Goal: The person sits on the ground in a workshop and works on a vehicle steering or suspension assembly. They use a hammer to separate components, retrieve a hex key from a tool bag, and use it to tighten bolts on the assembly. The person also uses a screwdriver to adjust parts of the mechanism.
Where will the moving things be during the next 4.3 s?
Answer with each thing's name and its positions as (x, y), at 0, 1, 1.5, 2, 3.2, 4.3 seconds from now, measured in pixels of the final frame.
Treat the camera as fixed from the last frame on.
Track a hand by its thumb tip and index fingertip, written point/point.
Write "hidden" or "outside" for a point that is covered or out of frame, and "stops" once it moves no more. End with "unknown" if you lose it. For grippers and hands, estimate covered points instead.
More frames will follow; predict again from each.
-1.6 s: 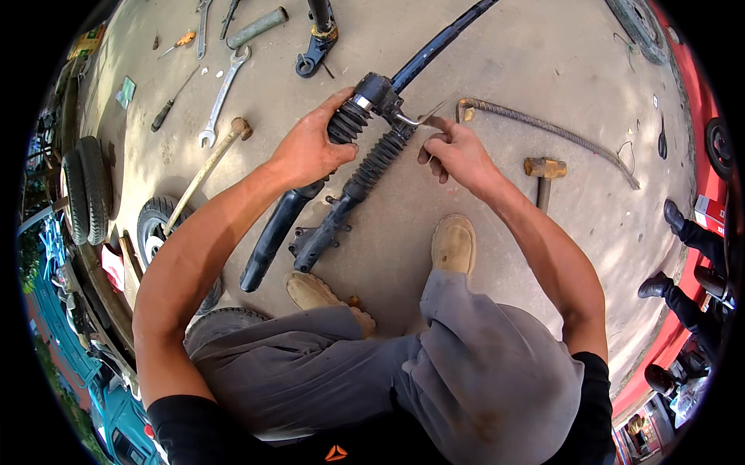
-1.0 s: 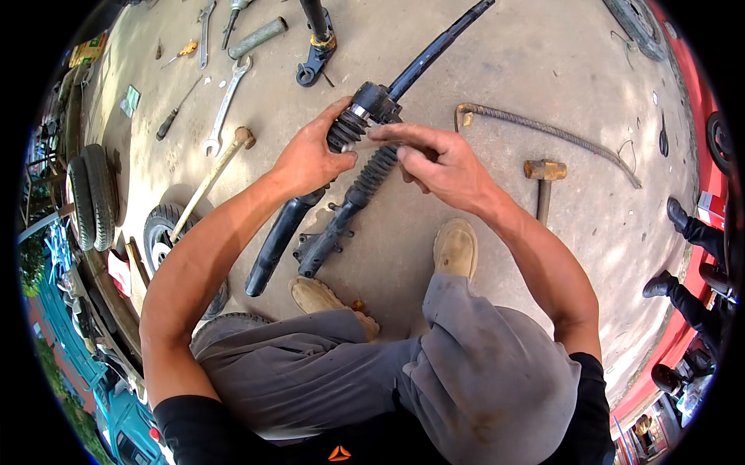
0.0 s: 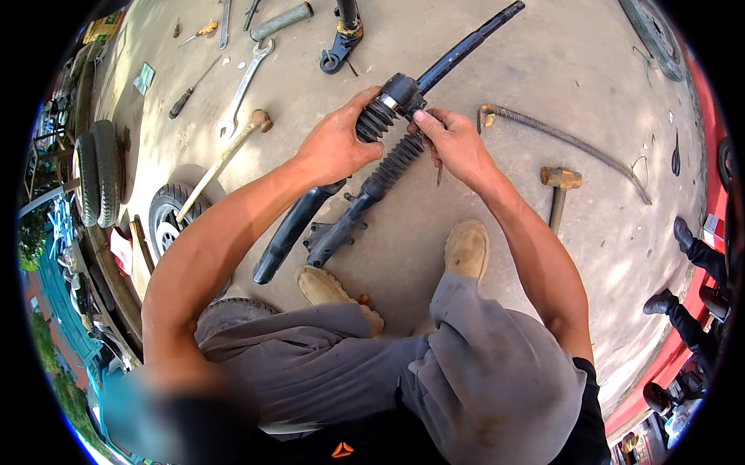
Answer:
black fork leg with ribbed boot: (324, 189) (318, 186) (324, 189) (330, 197) (374, 194) (331, 154)
steering stem with attached bracketed fork leg: (405, 151) (403, 151) (409, 152) (399, 163) (415, 161) (405, 128)
silver hex key: (439, 163) (443, 147) (444, 164) (422, 140) (447, 95) (432, 96)
short black bolt: (416, 116) (417, 175) (417, 199) stops
left hand: (375, 145)/(373, 89) (371, 143)/(368, 89) (375, 144)/(371, 90) (384, 152)/(377, 93) (400, 132)/(380, 84) (376, 107)/(368, 55)
right hand: (417, 113)/(415, 133) (425, 148)/(432, 156) (438, 107)/(428, 131) (435, 104)/(419, 128) (423, 93)/(437, 100) (420, 109)/(433, 75)

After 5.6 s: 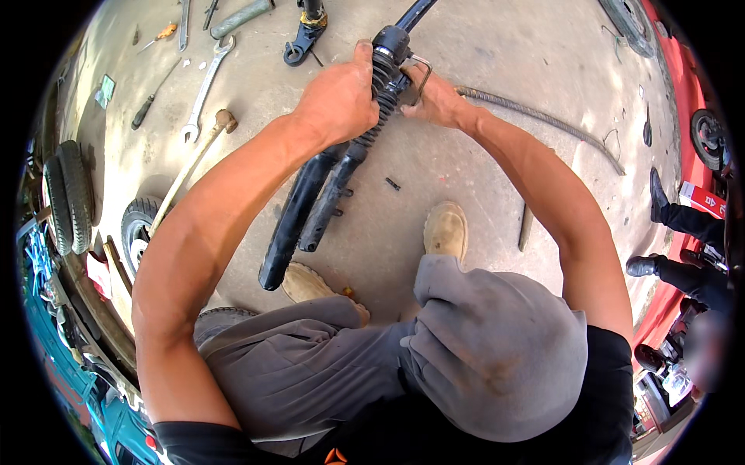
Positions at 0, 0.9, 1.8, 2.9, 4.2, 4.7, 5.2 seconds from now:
black fork leg with ribbed boot: (328, 155) (318, 158) (322, 157) (312, 167) (316, 151) (297, 135) (312, 140)
steering stem with attached bracketed fork leg: (382, 116) (383, 102) (390, 108) (388, 101) (366, 146) (397, 112) (404, 110)
silver hex key: (424, 81) (422, 74) (416, 72) (442, 42) (432, 89) (427, 90) (450, 81)
left hand: (364, 95)/(363, 44) (356, 97)/(353, 45) (360, 100)/(357, 45) (351, 101)/(350, 44) (368, 113)/(389, 48) (354, 94)/(357, 40) (355, 120)/(376, 49)
right hand: (404, 107)/(403, 81) (427, 85)/(400, 68) (404, 60)/(407, 64) (422, 13)/(434, 24) (381, 137)/(388, 129) (422, 118)/(414, 101) (426, 119)/(416, 104)

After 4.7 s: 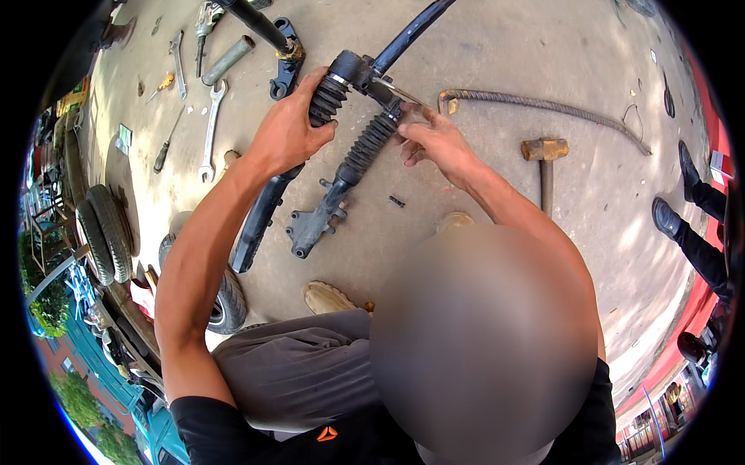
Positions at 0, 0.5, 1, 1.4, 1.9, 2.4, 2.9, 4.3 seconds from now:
black fork leg with ribbed boot: (284, 174) (293, 180) (296, 183) (295, 186) (295, 186) (297, 185) (296, 188) (305, 200)
silver hex key: (407, 102) (429, 88) (441, 69) (432, 55) (405, 118) (426, 99) (420, 56) (443, 159)
short black bolt: hidden (393, 83) (395, 85) (393, 87) (392, 87) (397, 84) (394, 89) (411, 100)
left hand: (330, 124)/(323, 69) (329, 154)/(338, 76) (332, 159)/(340, 81) (331, 158)/(341, 82) (332, 158)/(340, 85) (336, 155)/(342, 81) (336, 155)/(341, 82) (354, 158)/(354, 90)
right hand: (406, 133)/(399, 115) (411, 133)/(401, 118) (435, 100)/(425, 71) (430, 115)/(414, 83) (400, 160)/(383, 129) (416, 117)/(405, 106) (416, 71)/(411, 74) (409, 92)/(410, 102)

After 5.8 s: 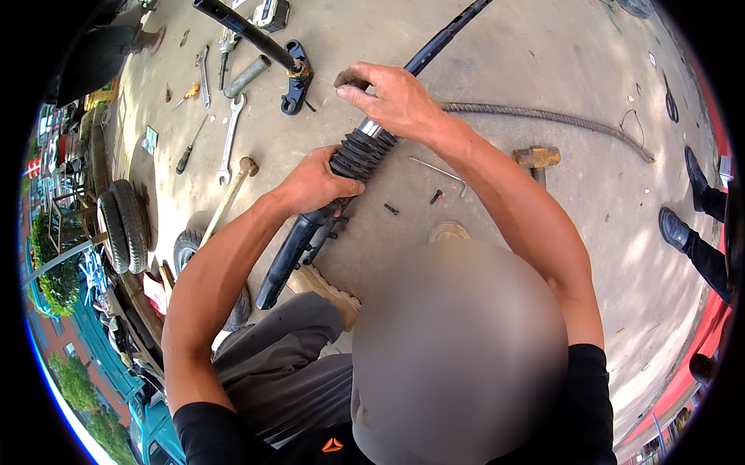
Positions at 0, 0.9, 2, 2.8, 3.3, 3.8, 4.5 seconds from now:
black fork leg with ribbed boot: (317, 213) (266, 214) (233, 198) (234, 136) (184, 170) (202, 179) (194, 158)
steering stem with attached bracketed fork leg: (382, 142) (352, 137) (344, 154) stops
black triple clamp with yellow-greased stem: (298, 72) (298, 72) (216, 96) (163, 107) (146, 102) (156, 111) (155, 77)
short black bolt: (436, 196) (436, 196) (436, 196) (436, 196) (436, 196) (436, 196) (387, 153)
left hand: (361, 189)/(355, 174) (280, 196)/(279, 180) (236, 188)/(235, 173) (245, 139)/(227, 112) (133, 136)/(186, 95) (134, 142)/(175, 129) (145, 115)/(172, 113)
right hand: (344, 92)/(347, 82) (333, 83)/(342, 71) outside/(194, 4) unknown

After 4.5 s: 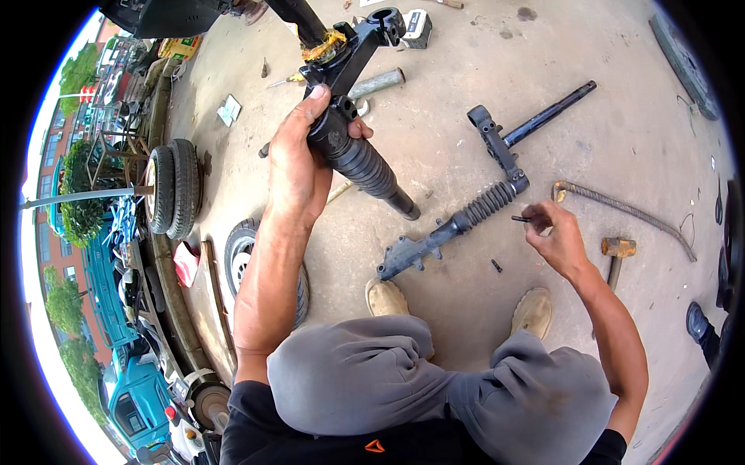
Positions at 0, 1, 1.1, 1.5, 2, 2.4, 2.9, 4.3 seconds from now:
black fork leg with ribbed boot: (365, 169) (333, 205) (336, 206) (342, 217) (340, 214) (340, 216) (338, 215) (335, 210)
black triple clamp with yellow-greased stem: (326, 49) (295, 99) (298, 101) (310, 108) (311, 103) (312, 102) (311, 99) (301, 104)
short black bolt: (521, 219) (337, 148) (342, 150) (343, 175) (356, 166) (354, 169) (357, 166) (336, 168)
left hand: (316, 89)/(344, 103) (287, 155)/(319, 138) (291, 162)/(321, 141) (299, 179)/(324, 151) (293, 171)/(323, 145) (293, 173)/(323, 145) (291, 170)/(323, 143) (287, 170)/(313, 146)
right hand: (530, 230)/(528, 218) (351, 154)/(339, 138) (352, 157)/(340, 138) (341, 161)/(341, 136) (353, 175)/(365, 161) (341, 172)/(371, 166) (347, 172)/(371, 165) (318, 176)/(363, 174)

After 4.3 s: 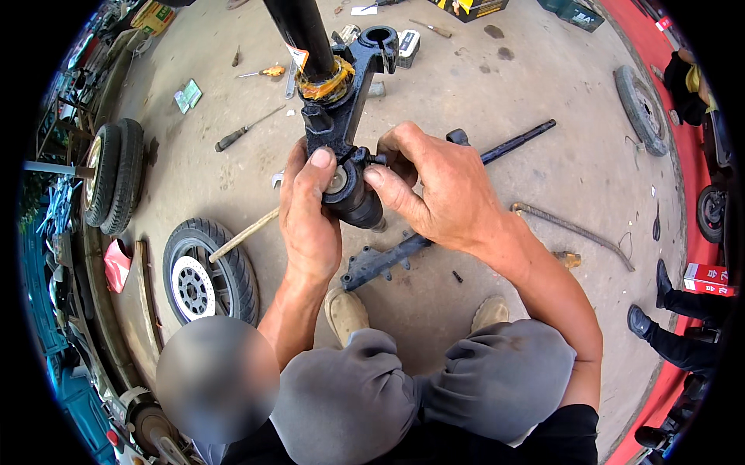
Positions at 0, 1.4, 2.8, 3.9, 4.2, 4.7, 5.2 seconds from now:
black fork leg with ribbed boot: (357, 206) (362, 204) (362, 180) (340, 189) (346, 188) (356, 188) (369, 188)
silver hex key: hidden hidden (493, 198) (499, 161) (449, 110) (463, 140) (475, 172)
black triple clamp with yellow-greased stem: (327, 86) (341, 79) (340, 55) (286, 75) (297, 71) (324, 65) (351, 62)
short black bolt: (458, 277) (458, 277) (458, 277) (408, 170) (352, 137) (377, 140) (396, 142)
short black bolt: (377, 159) (383, 155) (369, 121) (327, 125) (344, 124) (370, 129) (391, 132)
left hand: (318, 151)/(336, 133) (327, 142)/(346, 135) (329, 110)/(360, 106) (279, 121)/(324, 132) (297, 121)/(330, 125) (325, 121)/(347, 120) (346, 120)/(362, 117)
right hand: (369, 162)/(398, 172) (377, 167)/(400, 163) (501, 224)/(490, 204) (431, 190)/(430, 180) (366, 145)/(367, 133) (381, 145)/(387, 125) (399, 157)/(407, 140)

